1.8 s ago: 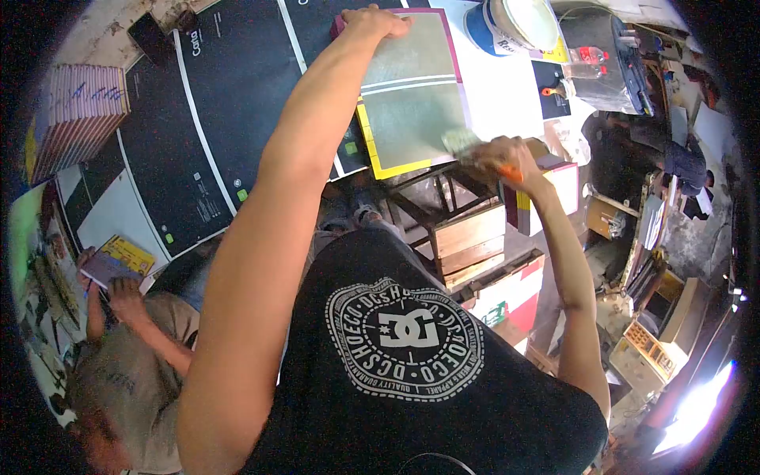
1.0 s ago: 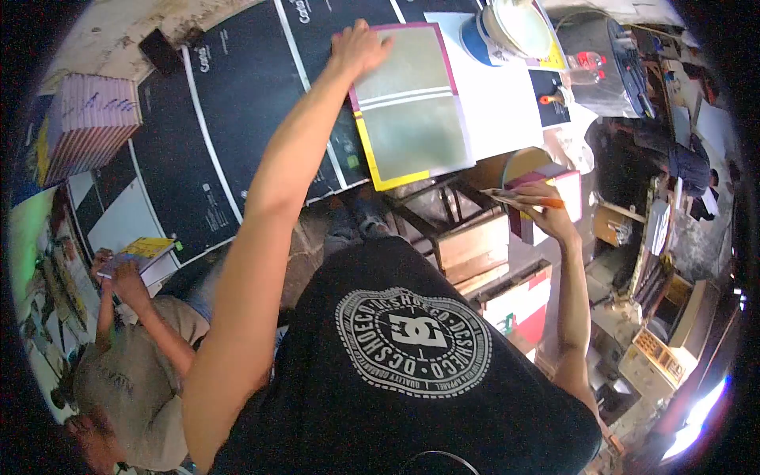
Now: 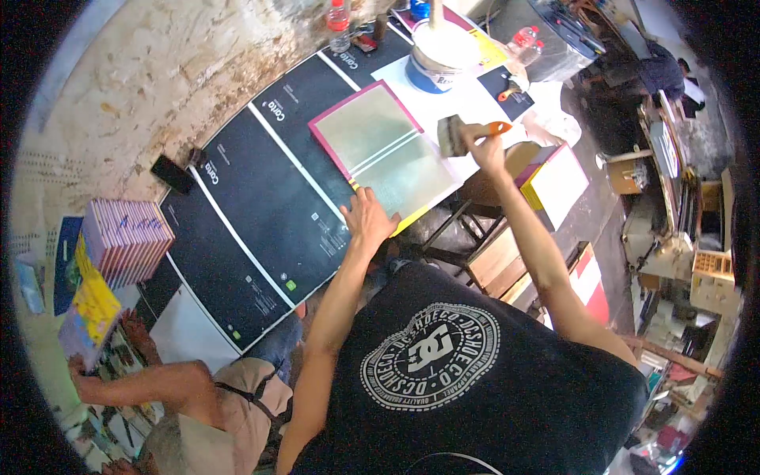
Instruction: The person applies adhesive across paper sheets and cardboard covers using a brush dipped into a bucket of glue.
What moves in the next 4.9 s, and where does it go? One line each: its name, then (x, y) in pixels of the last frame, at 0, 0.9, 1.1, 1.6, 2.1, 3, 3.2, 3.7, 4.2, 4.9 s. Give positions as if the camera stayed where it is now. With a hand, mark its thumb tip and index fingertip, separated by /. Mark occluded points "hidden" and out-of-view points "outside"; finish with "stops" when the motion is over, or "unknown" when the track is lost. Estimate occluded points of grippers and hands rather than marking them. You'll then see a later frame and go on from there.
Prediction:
wide glue brush with orange handle: (468, 133) (400, 103) (373, 50) (319, 99) (318, 149) (327, 102) (316, 53) (404, 89) (397, 139) (562, 155)
grey cardboard book cover with magenta and yellow edges: (385, 154) (385, 154) (385, 154) (385, 154) (385, 154) (385, 154) (383, 149) (364, 160) (364, 158) (275, 242)
left hand: (396, 216)/(368, 193) (441, 189)/(418, 177) (443, 184)/(418, 176) (444, 181)/(416, 176) (441, 181)/(416, 179) (412, 180)/(390, 175) (391, 170)/(371, 171) (328, 179)/(326, 183) (329, 180)/(327, 183) (245, 261)/(245, 263)
right hand: (462, 132)/(466, 130) (404, 106)/(400, 99) (369, 57)/(374, 53) (321, 104)/(317, 95) (319, 153)/(311, 151) (327, 104)/(322, 101) (313, 59)/(312, 52) (390, 95)/(390, 89) (394, 141)/(394, 133) (555, 148)/(556, 147)

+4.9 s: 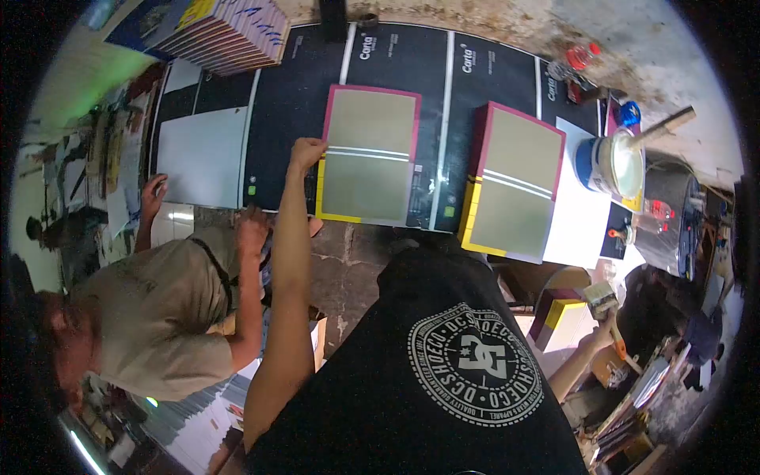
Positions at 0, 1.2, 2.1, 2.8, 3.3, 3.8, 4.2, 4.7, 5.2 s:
wide glue brush with orange handle: (609, 318) (646, 254) (679, 205) (650, 168) (641, 165) (647, 151) (552, 140) (571, 201) (517, 244)
grey cardboard book cover with magenta and yellow edges: (367, 154) (234, 137) stops
left hand: (327, 144)/(323, 144) (686, 299)/(662, 194) (479, 217)/(476, 232) (653, 418)/(678, 390) (613, 433)/(646, 400) (462, 216)/(450, 188) (485, 253)/(489, 196) (486, 258)/(488, 198) (486, 261)/(491, 199)
right hand: (611, 310)/(611, 309) (653, 252)/(648, 250) (679, 205)/(679, 200) (656, 159)/(656, 168) (645, 151)/(644, 163) (643, 139)/(646, 132) (550, 139)/(558, 126) (565, 199)/(569, 199) (519, 242)/(522, 231)

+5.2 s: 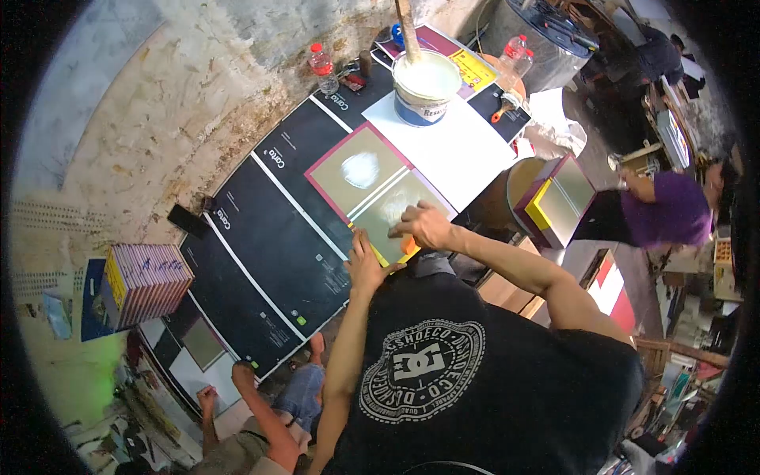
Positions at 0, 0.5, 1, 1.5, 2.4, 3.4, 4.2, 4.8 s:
wide glue brush with orange handle: (406, 235) (416, 194) (395, 195) (360, 181) (363, 151) (397, 159) (385, 185) (412, 214)
right hand: (407, 232)/(399, 224) (411, 200)/(418, 200) (392, 203)/(401, 196) (366, 191)/(368, 180) (360, 151)/(366, 146) (396, 159)/(400, 154) (385, 185)/(395, 186) (403, 217)/(415, 216)

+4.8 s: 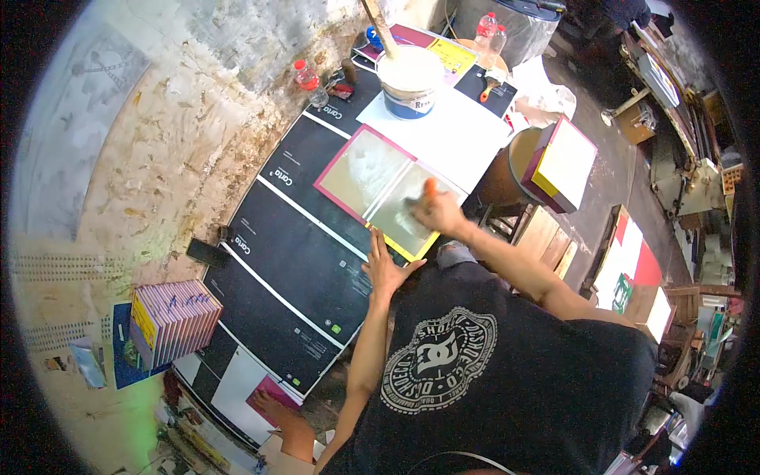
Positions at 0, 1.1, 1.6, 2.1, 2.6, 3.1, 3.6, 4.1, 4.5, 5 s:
wide glue brush with orange handle: (424, 202) (430, 170) (412, 134) (362, 118) (319, 138) (294, 155) (311, 147) (349, 111) (350, 112) (336, 149)
right hand: (416, 206)/(427, 203) (424, 176)/(428, 170) (405, 146)/(406, 142) (357, 124)/(367, 117) (318, 148)/(324, 135) (300, 167)/(300, 154) (316, 159)/(317, 150) (350, 119)/(348, 113) (349, 123)/(344, 118) (332, 165)/(336, 158)

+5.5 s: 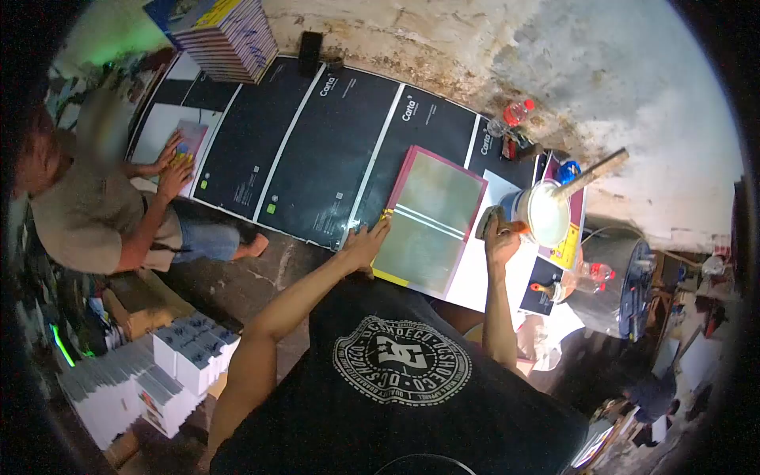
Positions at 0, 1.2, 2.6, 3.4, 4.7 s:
wide glue brush with orange handle: (499, 224) (508, 313) (474, 155) (418, 181) (423, 195)
left hand: (368, 278)/(386, 227) (377, 273)/(389, 223) (468, 257)/(448, 240) (455, 271)/(434, 254) (452, 272)/(432, 254)
right hand: (488, 217)/(491, 227) (503, 306)/(505, 316) (472, 166)/(472, 160) (422, 182)/(417, 181) (429, 188)/(425, 184)

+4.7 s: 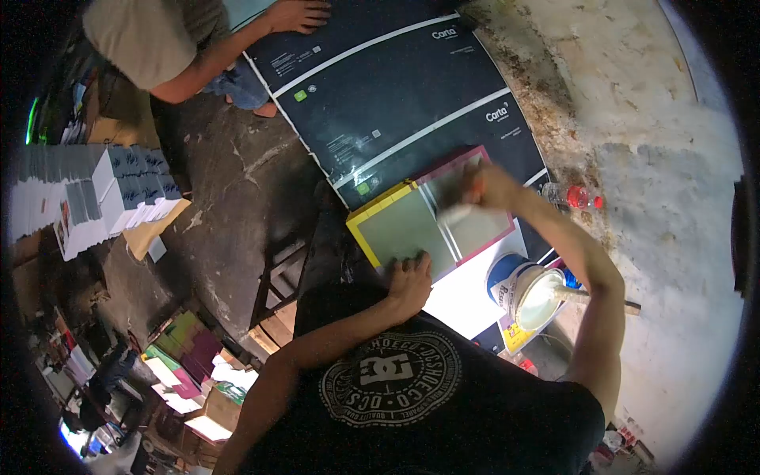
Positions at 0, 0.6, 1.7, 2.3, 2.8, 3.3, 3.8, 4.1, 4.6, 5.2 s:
wide glue brush with orange handle: (463, 199) (550, 132) (365, 203) (378, 245) (328, 256) (329, 252) (338, 247) (418, 254) (425, 266) (404, 304)
left hand: (428, 288)/(423, 258) (433, 268)/(429, 249) (512, 207)/(496, 183) (500, 207)/(493, 189) stops
right hand: (474, 198)/(473, 192) (539, 141)/(548, 134) (369, 212)/(381, 199) (376, 247)/(389, 228) (344, 260)/(351, 238) (334, 256)/(342, 235) (342, 251)/(352, 229) (413, 261)/(421, 240) (416, 273)/(420, 255) (401, 311)/(403, 297)

